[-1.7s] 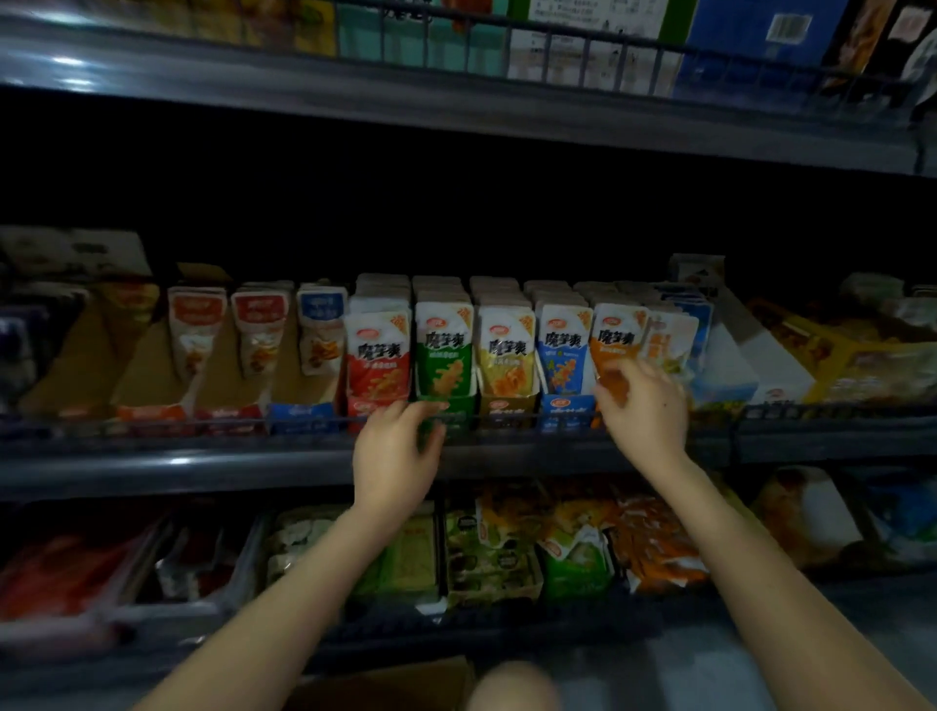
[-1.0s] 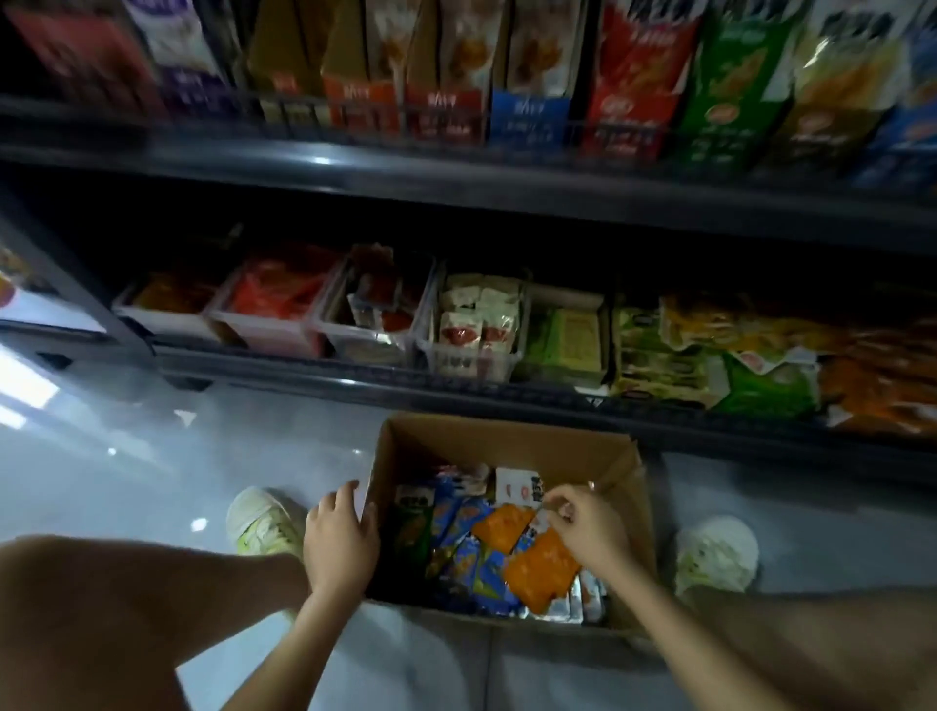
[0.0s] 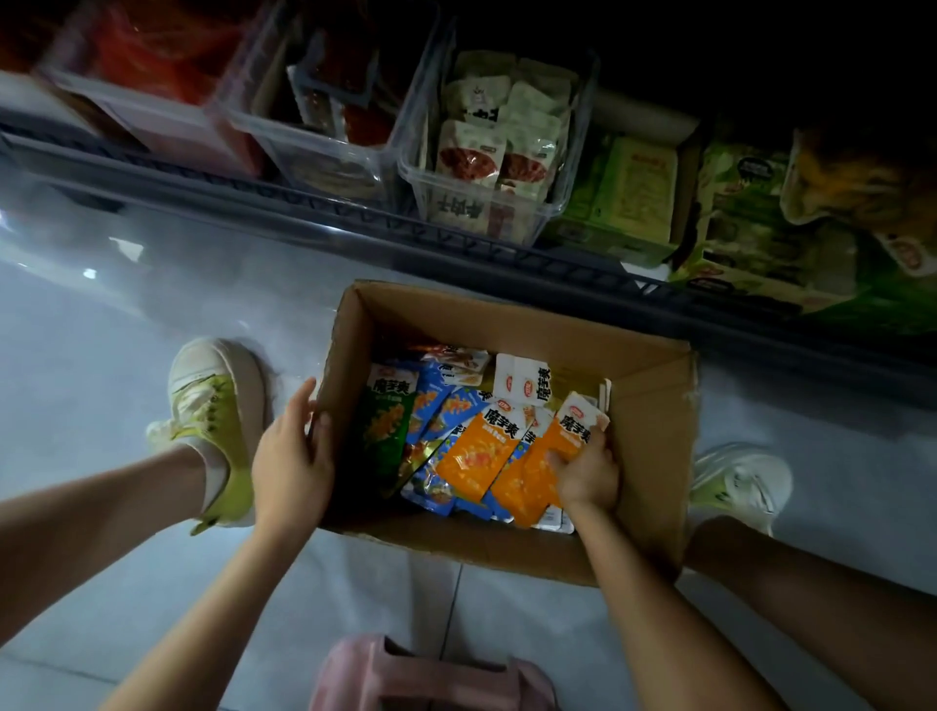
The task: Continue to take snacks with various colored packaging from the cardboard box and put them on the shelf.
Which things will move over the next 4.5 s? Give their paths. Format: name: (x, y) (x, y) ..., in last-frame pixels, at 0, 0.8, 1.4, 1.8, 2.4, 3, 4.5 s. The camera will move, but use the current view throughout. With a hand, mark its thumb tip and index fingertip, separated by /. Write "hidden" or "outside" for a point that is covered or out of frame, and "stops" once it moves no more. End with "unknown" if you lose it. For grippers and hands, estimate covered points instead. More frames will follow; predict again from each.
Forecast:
orange konjac snack packet: (550, 459) (438, 440) (436, 446) (434, 446) (403, 443) (422, 455) hidden
orange konjac snack packet: (515, 488) (537, 470) (535, 443) (445, 455) (416, 438) (441, 445) hidden
orange konjac snack packet: (482, 449) (482, 449) (482, 449) (485, 447) (489, 444) (554, 474) hidden
left hand: (322, 415)/(312, 378) (436, 429)/(419, 396) (433, 427)/(424, 404) (444, 439)/(425, 416) (413, 427)/(393, 411) (437, 443)/(411, 414) unknown
right hand: (548, 454)/(590, 431) (546, 447)/(568, 438) (553, 431)/(568, 405) (489, 431)/(504, 419) (496, 432)/(539, 413) (564, 446)/(570, 441) unknown

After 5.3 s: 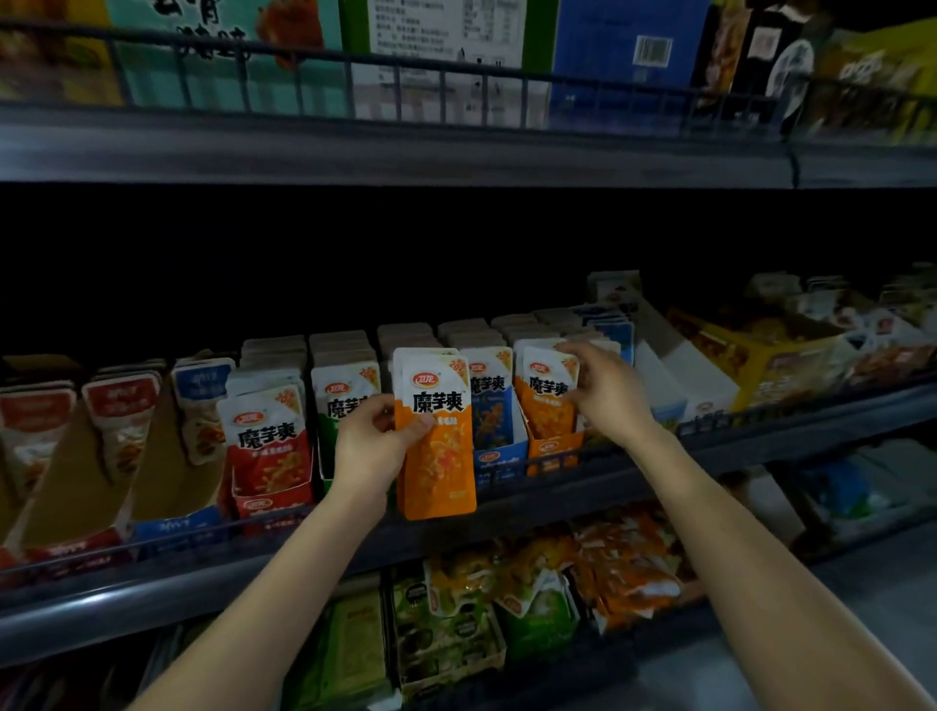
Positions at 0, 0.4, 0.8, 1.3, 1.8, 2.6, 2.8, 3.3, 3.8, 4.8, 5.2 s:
orange konjac snack packet: (425, 430) (440, 420) (462, 424) (571, 375) (548, 394) hidden hidden hidden hidden hidden hidden
orange konjac snack packet: (436, 435) (455, 427) (471, 428) (582, 381) (555, 403) (545, 390) (545, 389) (545, 389) (545, 389) hidden hidden
left hand: (433, 407)/(412, 396) (448, 398)/(427, 387) (468, 405)/(454, 399) (472, 432)/(460, 409) (410, 464)/(386, 448) (414, 461)/(389, 444) (415, 461)/(389, 444) (411, 463)/(386, 446) (259, 691)/(252, 669) outside outside
right hand: (566, 391)/(561, 346) (561, 378)/(555, 341) (526, 386)/(533, 361) (597, 373)/(597, 359) (566, 396)/(566, 387) (554, 393)/(573, 365) (550, 391)/(571, 358) (558, 398)/(579, 379) (439, 580)/(443, 561) outside outside

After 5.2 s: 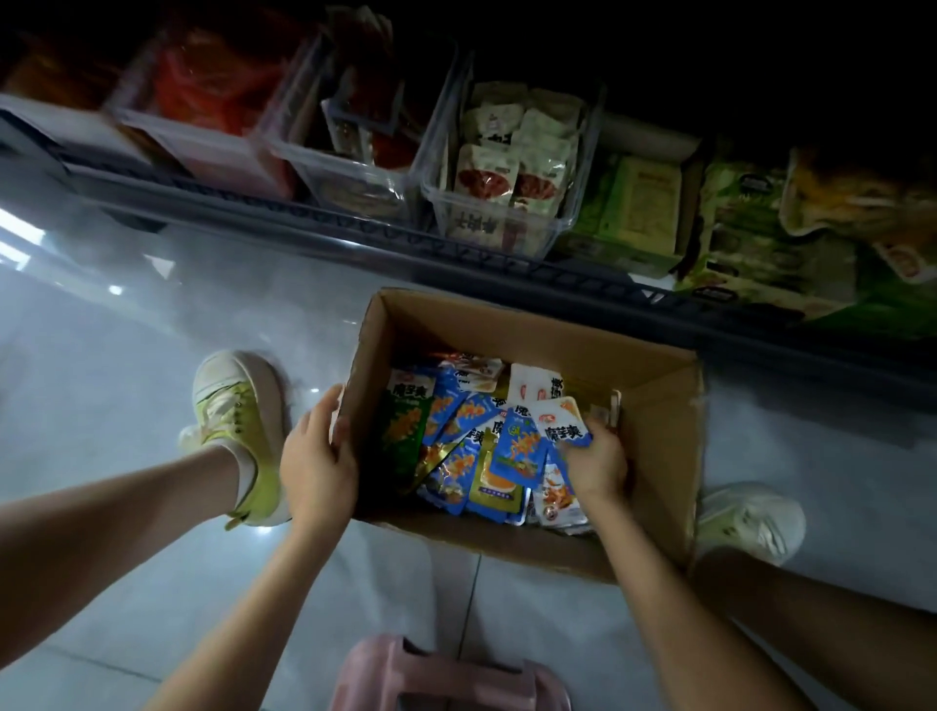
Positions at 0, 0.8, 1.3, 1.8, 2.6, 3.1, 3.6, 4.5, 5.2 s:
blue konjac snack packet: (565, 440) (432, 432) (432, 427) (426, 442) (314, 390) (260, 393) (299, 391) (492, 342) hidden
blue konjac snack packet: (521, 443) (539, 427) (557, 434) (471, 438) (353, 385) (296, 375) (339, 383) (550, 342) hidden
blue konjac snack packet: hidden hidden hidden hidden hidden (489, 487) (490, 457) (728, 420) hidden
yellow konjac snack packet: (496, 481) (496, 481) (496, 481) (496, 481) (496, 481) (507, 435) (537, 486) (537, 486) hidden
left hand: (337, 420)/(339, 388) (433, 433)/(421, 406) (431, 422)/(416, 398) (448, 439)/(423, 412) (339, 397)/(305, 370) (282, 384)/(252, 362) (325, 391)/(293, 365) (531, 346)/(497, 284) unknown
right hand: (560, 443)/(570, 424) (550, 439)/(563, 434) (540, 452)/(554, 446) (466, 468)/(488, 440) (518, 447)/(533, 434) (457, 449)/(450, 414) (481, 435)/(513, 412) (726, 389)/(746, 374) unknown

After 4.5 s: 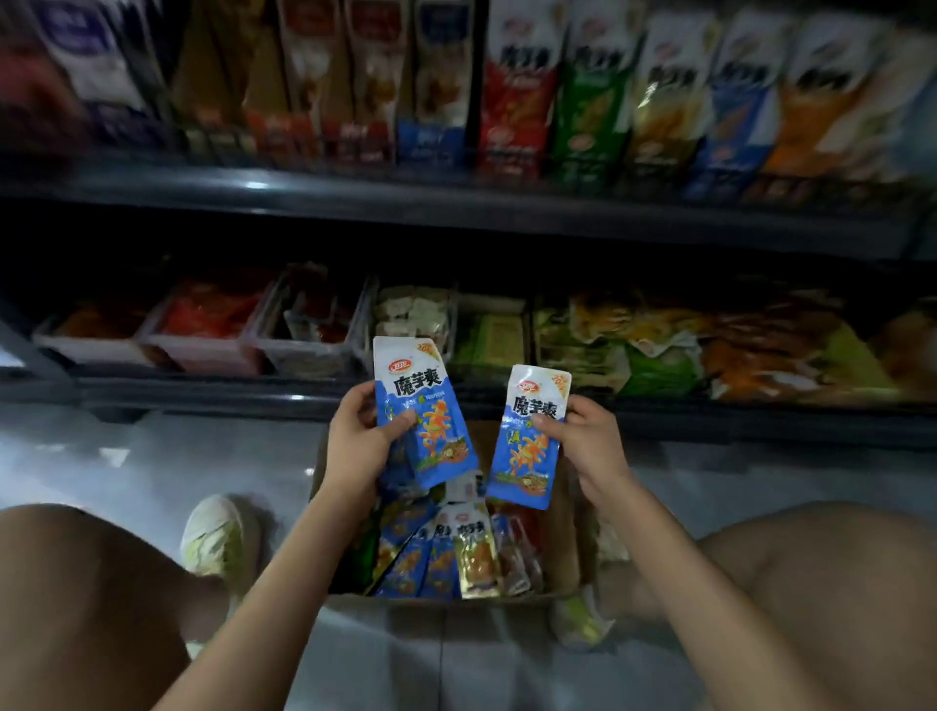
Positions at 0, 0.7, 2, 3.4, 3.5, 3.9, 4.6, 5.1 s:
blue konjac snack packet: (395, 418) (597, 149) (617, 55) (757, 73) (754, 64) (731, 117) (730, 103) hidden
blue konjac snack packet: (426, 412) (643, 157) (650, 68) (774, 61) (774, 48) (742, 114) (739, 104) (732, 109)
blue konjac snack packet: (529, 435) (867, 131) (725, 99) (758, 14) (758, 14) (758, 14) hidden hidden
left hand: (415, 414)/(394, 388) (628, 145)/(602, 108) (638, 51)/(616, 11) (597, 151)/(576, 114) (596, 153)/(572, 118) (596, 151)/(574, 125) (597, 147)/(574, 129) (575, 138)/(554, 120)
right hand: (531, 424)/(538, 413) (878, 121)/(889, 115) (738, 118)/(768, 50) (797, 54)/(796, 78) (797, 41)/(793, 62) (762, 111)/(789, 80) (737, 110)/(768, 96) (769, 124)/(801, 105)

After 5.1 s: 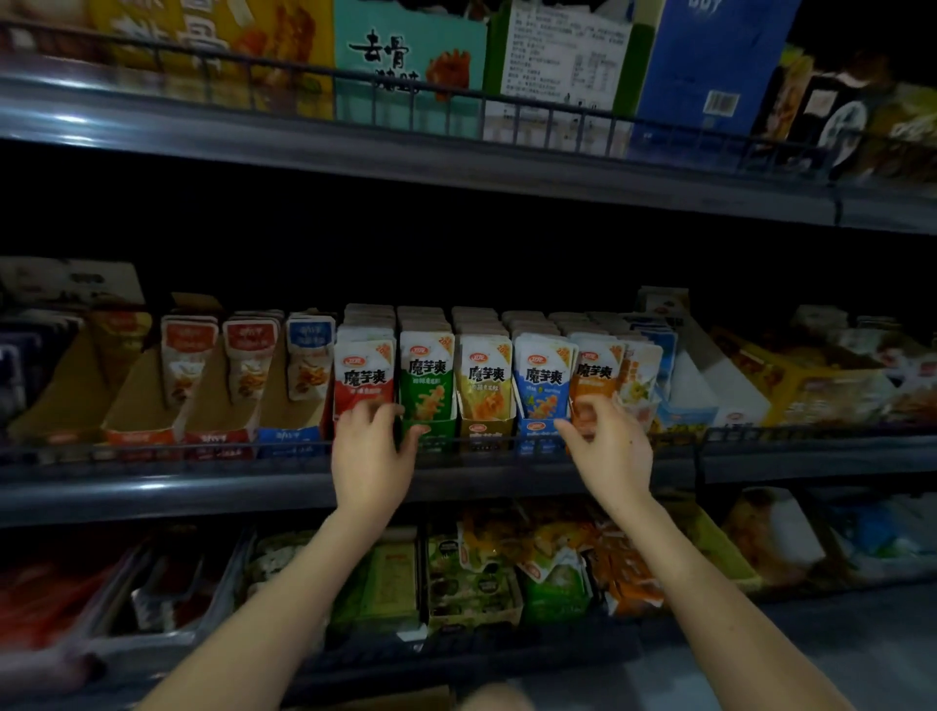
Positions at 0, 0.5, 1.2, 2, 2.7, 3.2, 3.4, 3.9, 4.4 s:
left hand: (414, 430)/(396, 416) outside outside outside outside outside outside outside outside
right hand: (555, 417)/(575, 400) (353, 688)/(362, 660) outside outside outside outside outside outside outside

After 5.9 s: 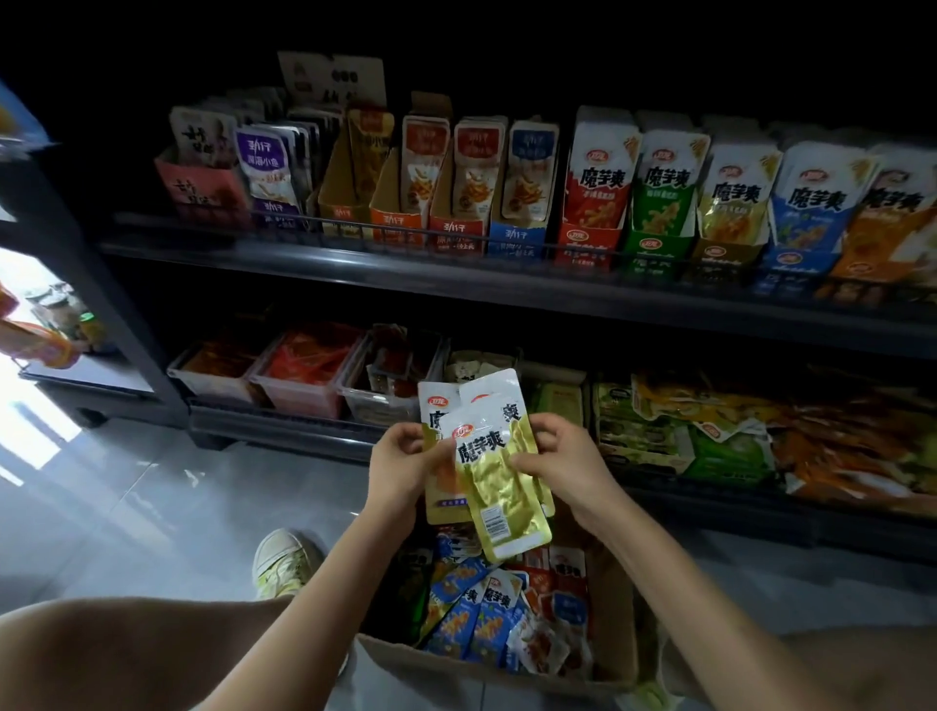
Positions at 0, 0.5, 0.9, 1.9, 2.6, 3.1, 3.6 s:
yellow konjac snack packet: (444, 452) (453, 426) (451, 439) (568, 333) (629, 233) (647, 234) (792, 180)
pair of yellow konjac snack packets: (501, 469) (469, 436) (478, 449) (678, 336) (764, 176) (737, 198) (752, 152)
left hand: (455, 443)/(435, 440) (454, 416)/(454, 416) (452, 417)/(449, 411) (564, 317)/(563, 308) (626, 213)/(623, 199) (645, 216)/(639, 201) (675, 222)/(676, 205)
right hand: (508, 457)/(508, 426) (475, 442)/(475, 405) (478, 435)/(477, 407) (683, 335)/(705, 309) (767, 183)/(776, 161) (752, 225)/(777, 190) (804, 188)/(814, 174)

